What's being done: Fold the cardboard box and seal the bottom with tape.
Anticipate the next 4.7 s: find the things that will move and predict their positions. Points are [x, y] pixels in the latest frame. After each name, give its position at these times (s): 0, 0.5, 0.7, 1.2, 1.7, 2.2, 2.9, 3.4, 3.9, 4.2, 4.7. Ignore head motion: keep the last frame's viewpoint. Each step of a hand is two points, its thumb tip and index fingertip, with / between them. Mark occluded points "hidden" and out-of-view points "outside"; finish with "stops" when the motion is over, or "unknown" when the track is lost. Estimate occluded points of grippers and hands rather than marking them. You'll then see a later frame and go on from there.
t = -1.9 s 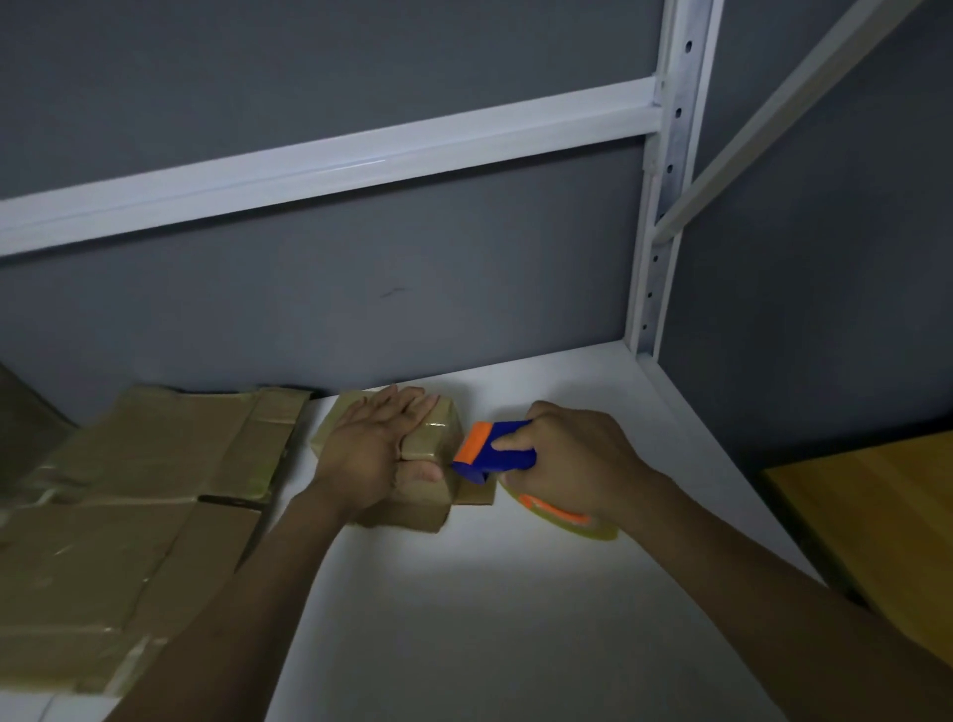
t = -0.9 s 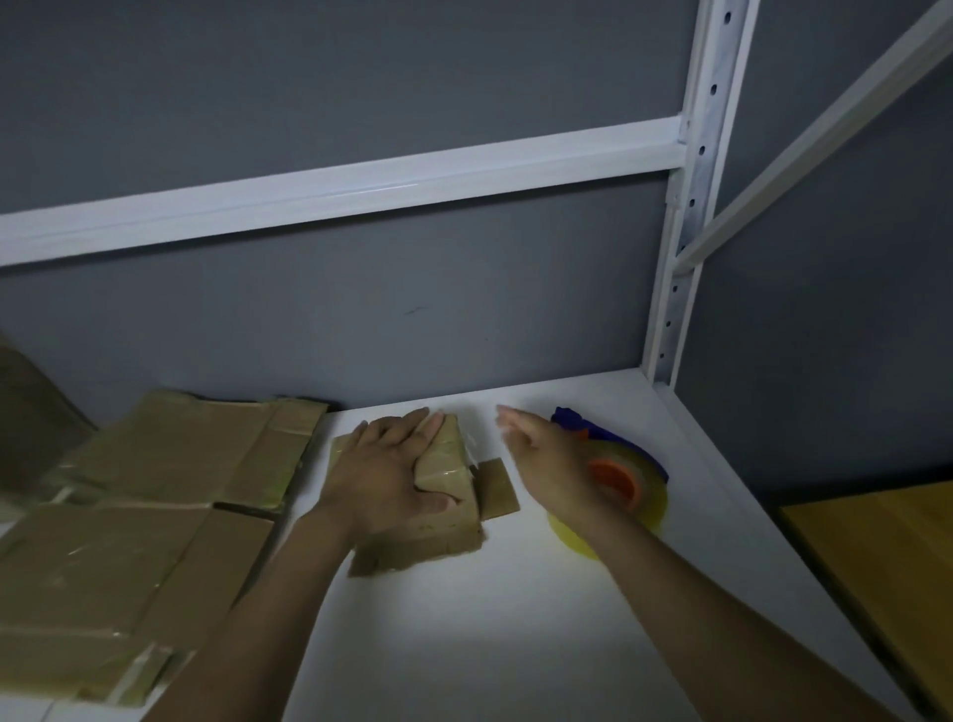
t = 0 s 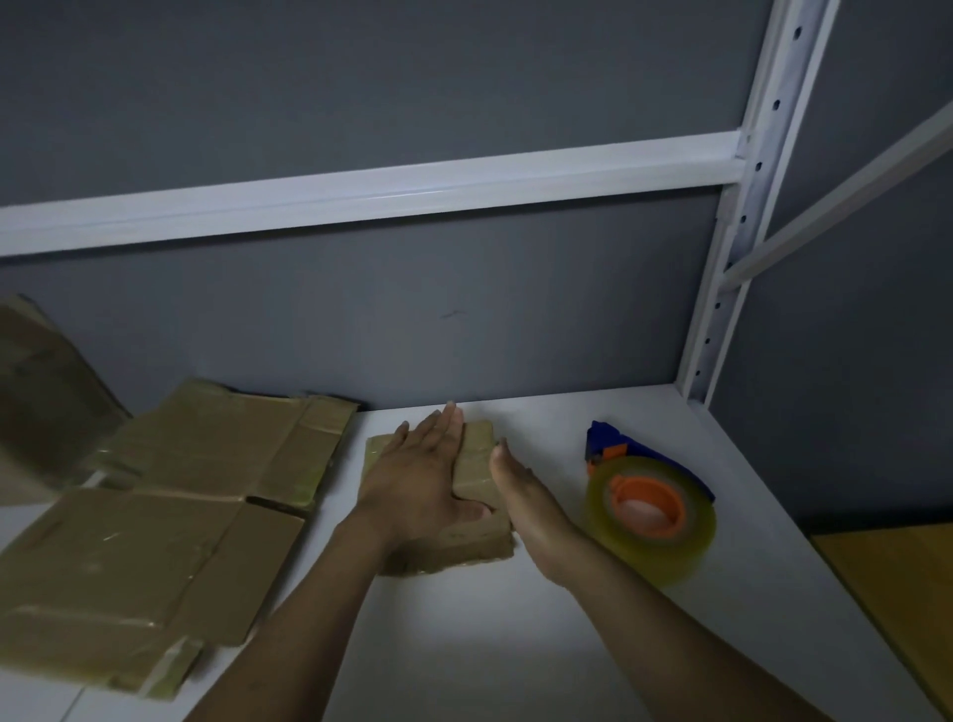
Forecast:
small cardboard box with yellow label: [444, 491] [441, 498] [453, 491] [488, 460] [480, 459] [480, 459] [480, 459] [480, 459] [472, 447] [491, 445] [490, 446]
blue and orange tape dispenser: [648, 499] [648, 499] [648, 499] [639, 500] [618, 421] [589, 434] [585, 458] [594, 462] [574, 461] [631, 476] [613, 486]
left hand: [493, 502]/[459, 403] [434, 506]/[408, 428] [468, 514]/[435, 429] [484, 475]/[479, 414] [597, 439]/[576, 424] [504, 336]/[527, 377] [424, 428]/[420, 448] [442, 444]/[437, 475] [510, 518]/[476, 415] [507, 509]/[482, 423] [502, 510]/[479, 427]
right hand: [497, 435]/[500, 443] [490, 439]/[497, 456] [475, 438]/[489, 419] [652, 476]/[655, 449] [635, 407]/[667, 381] [585, 442]/[584, 348] [563, 466]/[541, 384] [566, 465]/[541, 393] [549, 467]/[528, 397] [614, 487]/[590, 412] [589, 468]/[561, 419]

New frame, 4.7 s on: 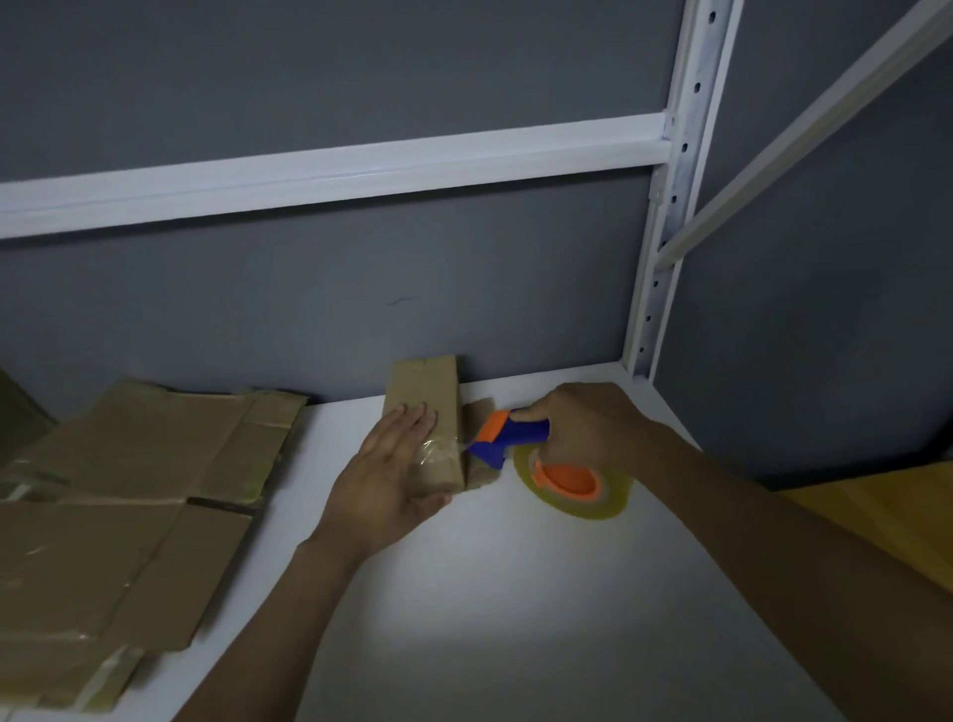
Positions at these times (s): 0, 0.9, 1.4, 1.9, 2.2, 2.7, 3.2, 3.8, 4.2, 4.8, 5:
small cardboard box with yellow label: [427, 426] [425, 419] [423, 425] [423, 425] [424, 424] [425, 425] [420, 445] [426, 464] [446, 448] [434, 454] [434, 454]
blue and orange tape dispenser: [557, 460] [589, 474] [589, 474] [589, 474] [589, 474] [589, 474] [589, 474] [589, 474] [582, 478] [535, 415] [525, 435]
left hand: [452, 492]/[428, 412] [443, 490]/[433, 407] [448, 499]/[433, 404] [402, 457]/[403, 424] [422, 466]/[404, 424] [411, 449]/[403, 430] [404, 408]/[391, 373] [422, 481]/[415, 447] [464, 455]/[440, 431] [497, 452]/[479, 395] [419, 352]/[457, 387]
right hand: [534, 445]/[507, 399] [467, 424]/[469, 426] [465, 431]/[469, 405] [460, 445]/[444, 400] [451, 452]/[445, 410] [451, 440]/[443, 411] [450, 445]/[453, 430] [480, 419]/[465, 380] [618, 462]/[624, 462] [546, 415]/[553, 321] [526, 437]/[527, 337]

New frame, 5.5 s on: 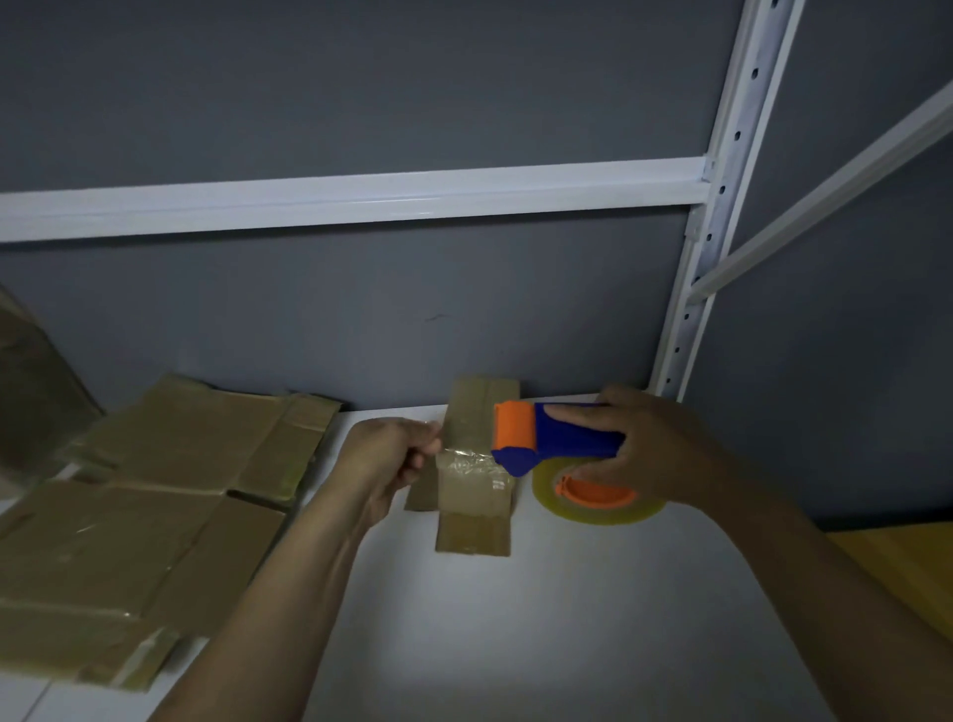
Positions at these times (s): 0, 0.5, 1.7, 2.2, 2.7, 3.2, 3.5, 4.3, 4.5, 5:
small cardboard box with yellow label: [476, 463] [476, 463] [483, 446] [481, 444] [479, 443] [482, 436] [474, 437] [470, 443] stops
blue and orange tape dispenser: [581, 463] [561, 462] [581, 482] [618, 491] [604, 494] [630, 491] [636, 486] stops
left hand: [436, 430]/[438, 438] [428, 442]/[435, 459] [489, 489]/[471, 423] [491, 493]/[477, 417] [496, 504]/[476, 417] [496, 499]/[482, 404] [495, 491]/[480, 406] [436, 468]/[454, 424] [437, 476]/[457, 424] [457, 469]/[457, 426]
right hand: [562, 463]/[547, 386] [533, 462]/[519, 389] [552, 479]/[538, 410] [589, 487]/[571, 415] [564, 467]/[549, 424] [605, 449]/[611, 441] [492, 430]/[487, 438] [493, 465]/[477, 416] [483, 464]/[474, 420] [486, 471]/[476, 417]

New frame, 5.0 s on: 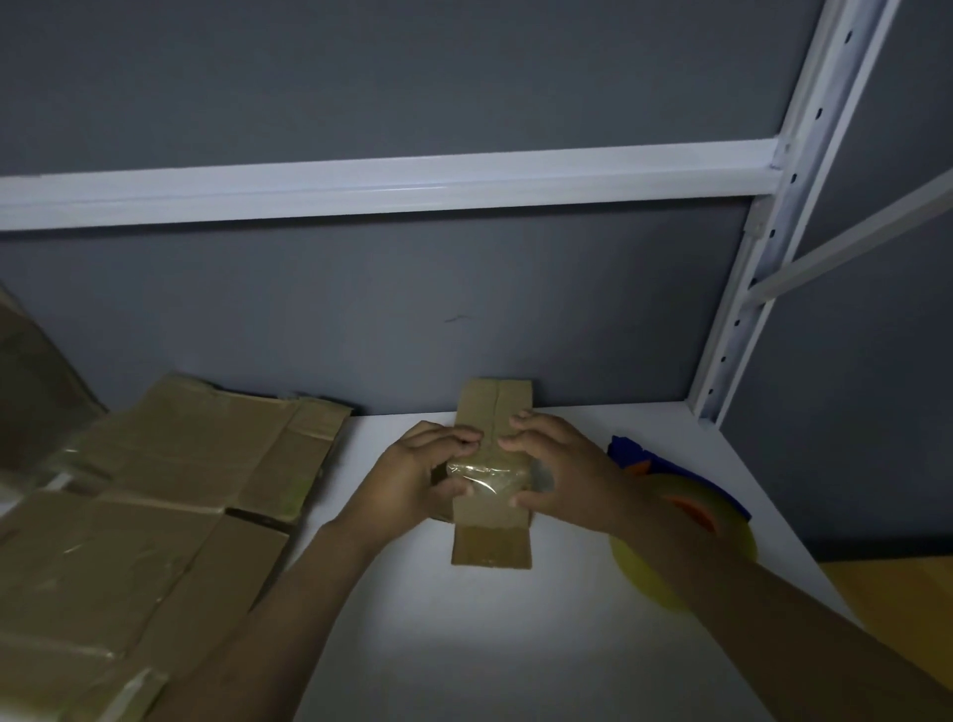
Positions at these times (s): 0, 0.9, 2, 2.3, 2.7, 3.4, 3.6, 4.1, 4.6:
small cardboard box with yellow label: [490, 469] [481, 494] [495, 500] [491, 464] [489, 481] [493, 486] [489, 484] [331, 468] outside
left hand: [478, 495]/[478, 445] [483, 522]/[489, 452] [489, 526]/[434, 483] [455, 515]/[421, 482] [446, 549]/[422, 497] [481, 558]/[445, 458] [476, 551]/[431, 461] [202, 579]/[167, 524] outside
right hand: [509, 497]/[499, 434] [508, 485]/[489, 454] [537, 479]/[537, 517] [544, 462]/[552, 477] [543, 520]/[541, 498] [570, 476]/[542, 462] [550, 522]/[550, 464] [327, 528]/[336, 457] outside

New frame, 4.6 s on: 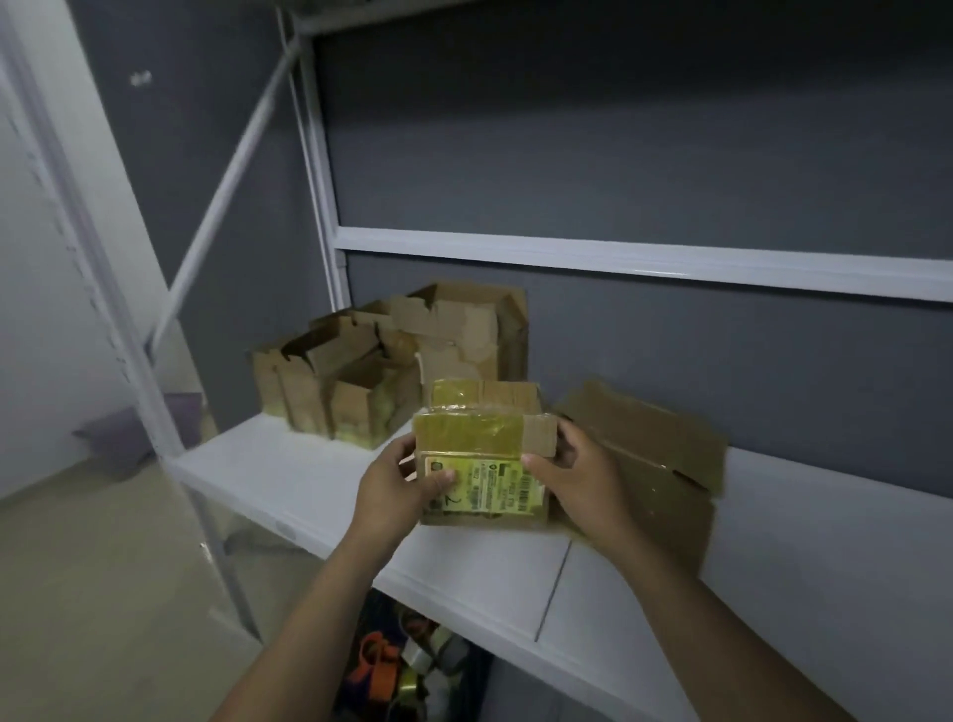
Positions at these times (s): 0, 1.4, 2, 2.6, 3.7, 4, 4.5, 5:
small cardboard box with yellow label: [484, 456] [474, 428] [461, 415] [432, 418] [432, 418] [432, 418] hidden hidden
larger brown cardboard box with white label: [643, 469] [643, 469] [607, 459] [607, 472] [794, 448] [836, 404] [877, 488] [868, 522]
left hand: [450, 471]/[432, 438] [411, 386]/[393, 350] [429, 399]/[430, 381] [592, 505]/[592, 461] [718, 388]/[714, 340] [804, 369]/[775, 354] outside [915, 416]/[908, 426]
right hand: [522, 458]/[532, 418] [447, 409]/[461, 392] [493, 414]/[505, 407] [623, 509]/[649, 478] [867, 444]/[856, 444] outside outside outside

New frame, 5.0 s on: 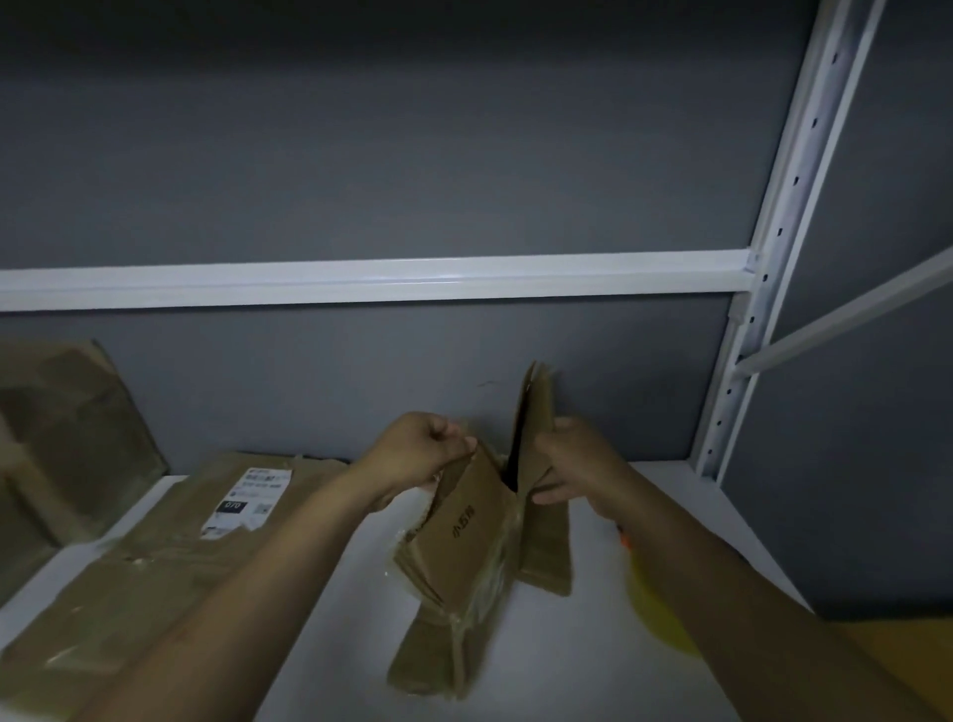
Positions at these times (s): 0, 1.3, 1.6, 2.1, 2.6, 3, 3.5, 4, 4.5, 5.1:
blue and orange tape dispenser: [658, 595] [658, 595] [658, 595] [658, 595] [658, 595] [658, 595] [658, 595] [680, 568] [690, 509] [577, 434]
larger brown cardboard box with white label: [488, 536] [500, 463] [489, 470] [486, 488] [469, 512] [456, 539] [514, 547] [532, 547] [544, 542] [531, 537]
left hand: [471, 437]/[471, 446] [441, 433]/[462, 400] [438, 422]/[452, 383] [450, 403]/[458, 353] [464, 430]/[439, 391] [415, 467]/[407, 462] [450, 485]/[421, 438] [541, 520]/[527, 465] [565, 524]/[531, 471] [485, 387]/[527, 419]
right hand: [527, 450]/[526, 447] [549, 432]/[568, 398] [543, 424]/[545, 384] [544, 452]/[545, 393] [503, 483]/[501, 418] [483, 523]/[492, 473] [535, 518]/[531, 480] [679, 521]/[692, 486] [714, 506]/[747, 518] [594, 432]/[618, 391]

